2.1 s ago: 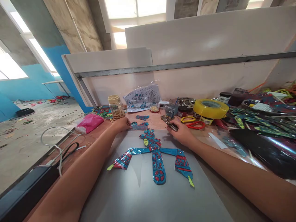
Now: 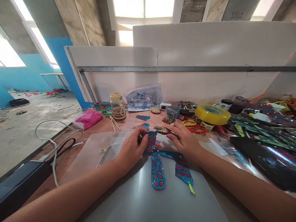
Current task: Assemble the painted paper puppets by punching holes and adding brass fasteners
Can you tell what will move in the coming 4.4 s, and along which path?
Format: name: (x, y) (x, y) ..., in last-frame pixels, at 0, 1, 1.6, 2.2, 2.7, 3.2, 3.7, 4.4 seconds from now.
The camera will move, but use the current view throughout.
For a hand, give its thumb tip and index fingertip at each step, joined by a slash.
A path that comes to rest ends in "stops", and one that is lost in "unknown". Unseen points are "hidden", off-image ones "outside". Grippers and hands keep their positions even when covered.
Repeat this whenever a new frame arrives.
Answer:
metal hole punch pliers: (164, 131) (164, 133) (162, 136) (161, 135) (162, 136) (163, 139) stops
left hand: (147, 136)/(146, 135) (146, 134)/(146, 134) (148, 136)/(150, 135) (148, 138)/(150, 136) (148, 139)/(151, 137) (150, 140)/(152, 138) (152, 142)/(153, 143) (152, 141)/(149, 151)
right hand: (168, 134)/(163, 127) (166, 136)/(165, 129) (163, 140)/(165, 134) (163, 140)/(164, 136) (162, 142)/(166, 138) (166, 142)/(168, 143) (165, 142)/(165, 142) (163, 143)/(164, 141)

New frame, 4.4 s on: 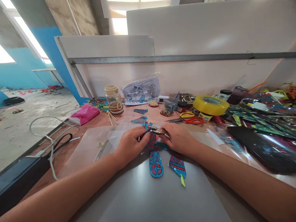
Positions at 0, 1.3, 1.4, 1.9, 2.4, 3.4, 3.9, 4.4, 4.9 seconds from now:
metal hole punch pliers: (158, 131) (163, 124) (162, 124) (160, 128) (159, 129) (161, 131) stops
blue and red painted puppet torso piece: (147, 136) (140, 125) (140, 123) (138, 124) (140, 127) (141, 128) stops
left hand: (149, 133)/(146, 143) (147, 128)/(145, 134) (147, 128)/(146, 134) (144, 128)/(146, 128) (147, 130)/(149, 129) (148, 132)/(151, 131) (147, 132)/(151, 132) (148, 133)/(151, 132) (148, 132)/(149, 136)
right hand: (160, 135)/(161, 133) (162, 128)/(160, 123) (162, 129)/(159, 122) (161, 131)/(157, 123) (160, 134)/(158, 127) (159, 135)/(161, 133) (159, 135)/(162, 135) stops

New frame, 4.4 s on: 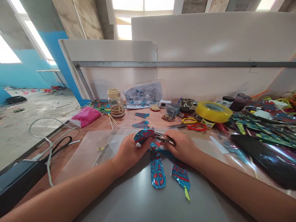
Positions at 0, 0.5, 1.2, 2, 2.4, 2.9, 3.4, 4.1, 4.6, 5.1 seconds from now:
metal hole punch pliers: (163, 138) (163, 138) (162, 137) (162, 137) (166, 132) (167, 132) (165, 138) (165, 132) stops
left hand: (150, 139)/(153, 139) (150, 139)/(152, 143) (151, 138)/(151, 137) (148, 136)/(148, 136) (152, 137)/(152, 140) (150, 134)/(149, 146) (153, 140)/(154, 132) (148, 135)/(149, 136) (146, 135)/(147, 133) (146, 133)/(147, 131)
right hand: (160, 142)/(165, 142) (160, 143)/(166, 143) (167, 143)/(166, 142) (164, 143)/(163, 141) (160, 138)/(160, 140) (160, 142)/(161, 142) (162, 145)/(162, 144) (163, 136)/(161, 129) (165, 135)/(160, 123) (165, 135)/(160, 124)

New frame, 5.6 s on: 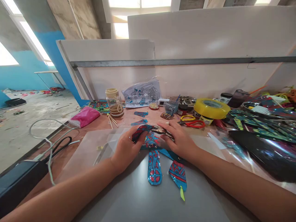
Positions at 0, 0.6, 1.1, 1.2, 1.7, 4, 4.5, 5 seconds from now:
metal hole punch pliers: (162, 131) (163, 132) (163, 133) (163, 133) (164, 134) (181, 132) stops
blue and red painted puppet torso piece: (142, 131) (143, 132) (143, 133) (143, 133) (144, 134) (125, 135) (142, 142) (152, 150)
left hand: (145, 133)/(145, 131) (147, 135)/(148, 136) (148, 135)/(150, 134) (148, 135)/(150, 134) (149, 136)/(149, 138) (131, 142)/(126, 140) (145, 150)/(144, 142) (155, 143)/(149, 151)
right hand: (162, 135)/(157, 124) (162, 135)/(160, 130) (161, 135)/(162, 134) (160, 136)/(162, 136) (166, 139)/(166, 140) unknown

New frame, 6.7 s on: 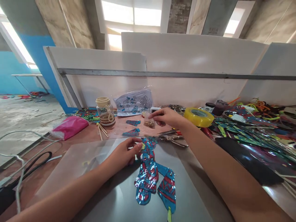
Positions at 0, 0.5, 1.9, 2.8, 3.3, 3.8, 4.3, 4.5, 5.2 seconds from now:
blue and red painted puppet torso piece: (147, 175) (147, 175) (147, 175) (149, 175) (149, 174) (139, 144) (126, 133) (123, 135) (122, 133)
clear plastic bag of brass fasteners: (150, 120) (134, 140) (134, 142) (156, 124) (156, 125) hidden hidden hidden hidden
small brass fastener: hidden hidden hidden hidden (150, 116) (144, 125) (135, 124) (136, 123) (134, 127)
left hand: (145, 143)/(142, 142) (133, 136)/(139, 142) (136, 137)/(138, 145) (147, 157)/(150, 152) (151, 179)/(152, 160) (138, 141)/(139, 141) (126, 135)/(137, 127) (124, 134)/(135, 125) (128, 133)/(133, 129)
right hand: (154, 119)/(149, 119) (147, 126)/(140, 130) (141, 136)/(139, 136) (158, 117)/(155, 118) (149, 117)/(150, 116) (145, 129)/(147, 127) (136, 128)/(139, 126) (138, 127)/(141, 125) (134, 127)/(137, 124)

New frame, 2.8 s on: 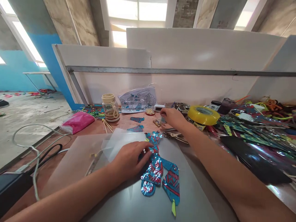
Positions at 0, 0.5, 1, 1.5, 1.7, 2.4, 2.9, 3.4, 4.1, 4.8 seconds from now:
blue and red painted puppet torso piece: (153, 168) (153, 168) (144, 138) (133, 127) (131, 128) (130, 126) (123, 127) (130, 129) (129, 138) (129, 144)
small brass fastener: hidden (155, 112) (150, 120) (142, 118) (143, 118) (140, 121) hidden hidden (137, 125) (143, 121)
left hand: (151, 152)/(153, 147) (154, 173)/(156, 155) (143, 136)/(144, 136) (132, 129)/(142, 122) (131, 128)/(141, 120) (135, 127)/(139, 124) (131, 125)/(136, 124) (133, 126)/(139, 117) (133, 127)/(137, 126) (135, 129)/(140, 117)
right hand: (162, 114)/(159, 115) (154, 113)/(154, 112) (151, 123)/(153, 122) (143, 122)/(145, 120) (144, 121)/(147, 119) (140, 121)/(143, 119) (137, 129)/(135, 126) (136, 125)/(140, 125) (137, 126)/(136, 123) (143, 124)/(144, 123)

